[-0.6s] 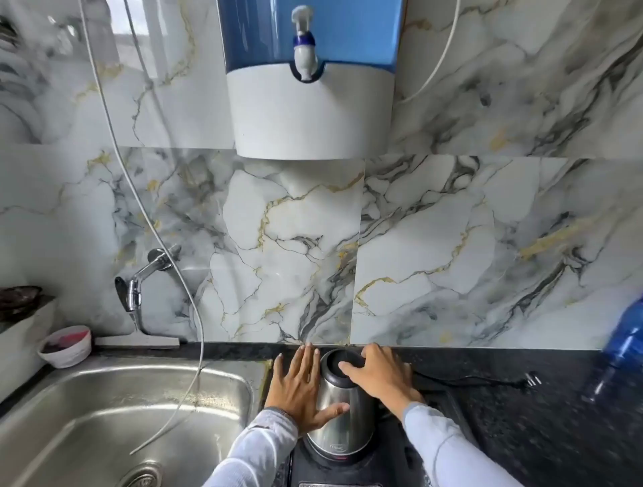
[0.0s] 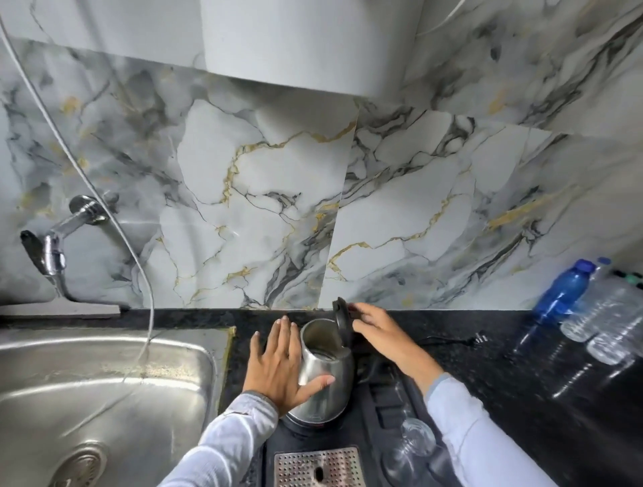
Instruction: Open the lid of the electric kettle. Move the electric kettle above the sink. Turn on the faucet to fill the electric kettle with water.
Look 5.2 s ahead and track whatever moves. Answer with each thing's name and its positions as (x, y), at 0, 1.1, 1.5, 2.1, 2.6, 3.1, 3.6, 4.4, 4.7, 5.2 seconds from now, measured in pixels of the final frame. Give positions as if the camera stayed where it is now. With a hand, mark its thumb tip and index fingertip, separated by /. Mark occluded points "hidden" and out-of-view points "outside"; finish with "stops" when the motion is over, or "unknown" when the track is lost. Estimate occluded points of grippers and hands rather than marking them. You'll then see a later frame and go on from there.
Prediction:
stainless steel electric kettle: (321, 377) (327, 376) (317, 344) (114, 351) (82, 354) (79, 350) (77, 339) (81, 336) stops
black hinged kettle lid: (343, 321) (354, 322) (347, 284) (138, 279) (98, 291) (97, 283) (96, 275) (99, 272) (93, 271) (92, 271)
chrome faucet handle: (38, 252) (38, 252) (38, 252) (38, 252) (38, 252) (55, 257) stops
left hand: (331, 377)/(288, 344) (338, 381)/(288, 339) (321, 350)/(272, 300) (87, 351)/(54, 304) (34, 267)/(27, 282) (70, 266)/(45, 284) (52, 267)/(56, 260) (61, 331)/(40, 293) (55, 330)/(35, 288) (55, 329)/(34, 289)
right hand: (352, 326)/(340, 319) (341, 339)/(353, 332) (329, 305)/(351, 306) (105, 302)/(153, 300) (61, 307)/(115, 307) (64, 298)/(109, 299) (66, 289)/(107, 290) (64, 286)/(112, 288) (59, 284)/(106, 286) (58, 283)/(106, 285)

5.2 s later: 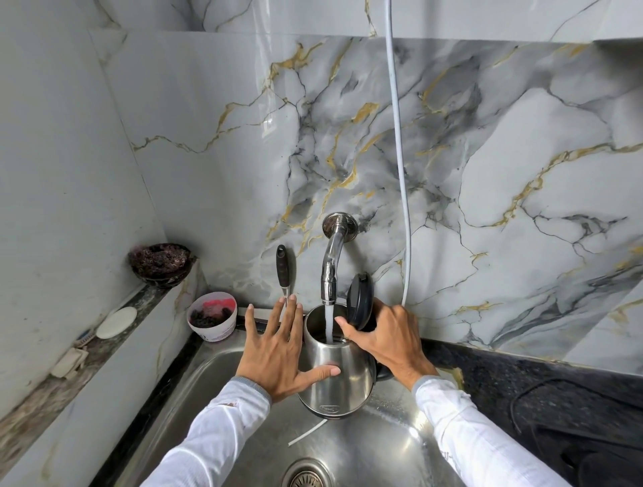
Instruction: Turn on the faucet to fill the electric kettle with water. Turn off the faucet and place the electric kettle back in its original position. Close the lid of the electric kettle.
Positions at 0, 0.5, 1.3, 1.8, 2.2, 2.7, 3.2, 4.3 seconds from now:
stainless steel electric kettle: (337, 365) (335, 364) (334, 366) (355, 377) (457, 423) outside outside outside
black hinged kettle lid: (360, 302) (359, 301) (359, 302) (381, 309) (475, 339) outside outside outside
left hand: (337, 369)/(295, 310) (336, 369)/(294, 310) (338, 290)/(328, 287) (353, 339)/(313, 287) (456, 432)/(384, 343) outside/(605, 431) outside outside
right hand: (338, 317)/(365, 316) (339, 318)/(365, 317) (338, 318)/(364, 319) (359, 329)/(387, 329) (460, 369)/(483, 361) outside outside outside

